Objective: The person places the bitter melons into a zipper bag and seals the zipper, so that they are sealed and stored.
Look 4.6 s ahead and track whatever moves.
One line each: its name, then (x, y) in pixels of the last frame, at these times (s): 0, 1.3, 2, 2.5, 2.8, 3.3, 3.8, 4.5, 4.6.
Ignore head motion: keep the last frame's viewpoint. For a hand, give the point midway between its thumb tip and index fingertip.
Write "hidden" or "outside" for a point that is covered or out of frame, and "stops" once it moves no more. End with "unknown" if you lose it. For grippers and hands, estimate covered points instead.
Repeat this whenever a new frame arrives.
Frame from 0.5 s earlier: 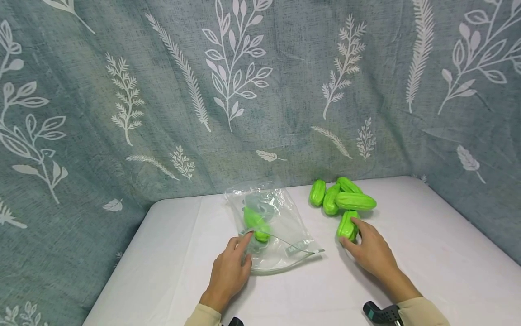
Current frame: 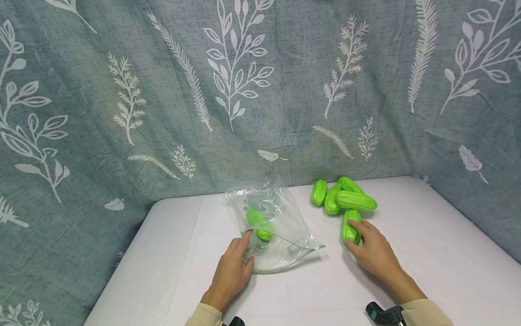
green bitter melon: (352, 226) (341, 229) (338, 230) (337, 230) (333, 230) (327, 231) (323, 232) (312, 237) (311, 238)
right hand: (351, 227) (345, 224) (343, 226) (343, 225) (341, 225) (337, 226) (334, 229) (327, 236) (326, 237)

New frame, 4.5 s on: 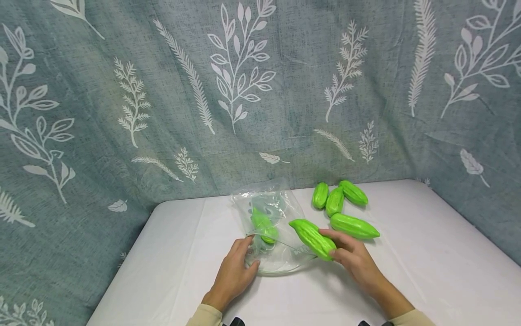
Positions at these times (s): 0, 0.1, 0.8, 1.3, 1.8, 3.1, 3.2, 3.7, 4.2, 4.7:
green bitter melon: (313, 239) (312, 240) (302, 250) (292, 262) (287, 260) (281, 259) (281, 259) (277, 256) stops
right hand: (329, 238) (327, 239) (319, 250) (307, 261) (298, 261) (290, 258) (289, 257) (285, 255) stops

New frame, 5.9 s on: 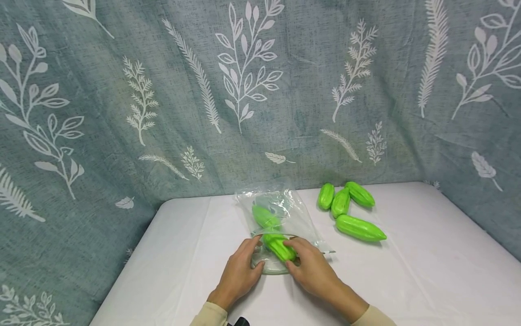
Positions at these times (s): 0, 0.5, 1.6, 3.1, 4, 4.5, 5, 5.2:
green bitter melon: (278, 247) (278, 245) (277, 243) (272, 231) stops
right hand: (289, 249) (291, 248) (293, 254) (283, 257) (298, 243) (326, 229) (361, 220) (371, 218)

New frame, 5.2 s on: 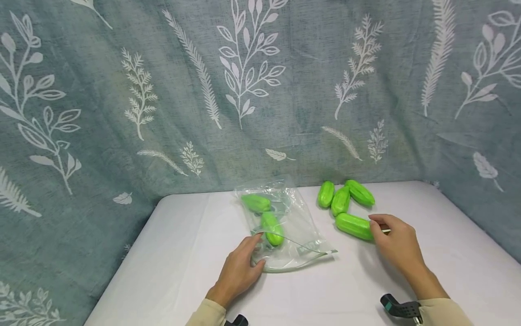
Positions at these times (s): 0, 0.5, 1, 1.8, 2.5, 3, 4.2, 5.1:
green bitter melon: (359, 226) (360, 227) (359, 227) (362, 227) (362, 226) (362, 226) (361, 233) (355, 238)
right hand: (372, 217) (370, 220) (366, 223) (370, 222) (373, 216) (376, 217) (372, 214) (360, 217)

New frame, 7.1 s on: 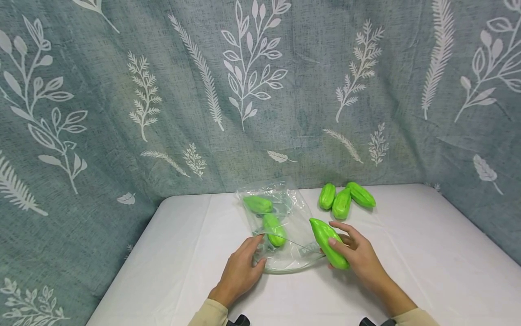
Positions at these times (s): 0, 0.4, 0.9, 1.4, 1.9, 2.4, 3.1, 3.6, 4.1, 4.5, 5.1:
green bitter melon: (329, 244) (317, 253) (305, 264) (301, 269) (299, 264) (300, 260) (298, 258) (298, 253) (298, 250) stops
right hand: (333, 228) (321, 241) (313, 258) (307, 262) (304, 258) (303, 254) (303, 254) (305, 254) (308, 253) stops

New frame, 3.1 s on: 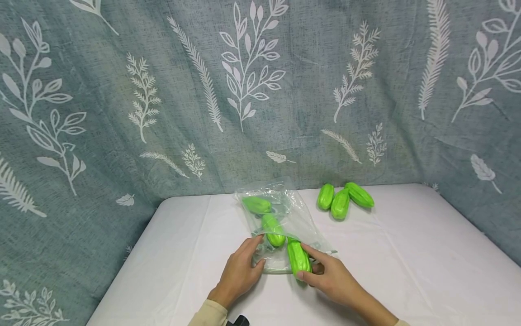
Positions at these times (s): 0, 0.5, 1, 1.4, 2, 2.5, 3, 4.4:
green bitter melon: (298, 258) (297, 253) (298, 249) (298, 249) (297, 248) (294, 245) (291, 241) (290, 237)

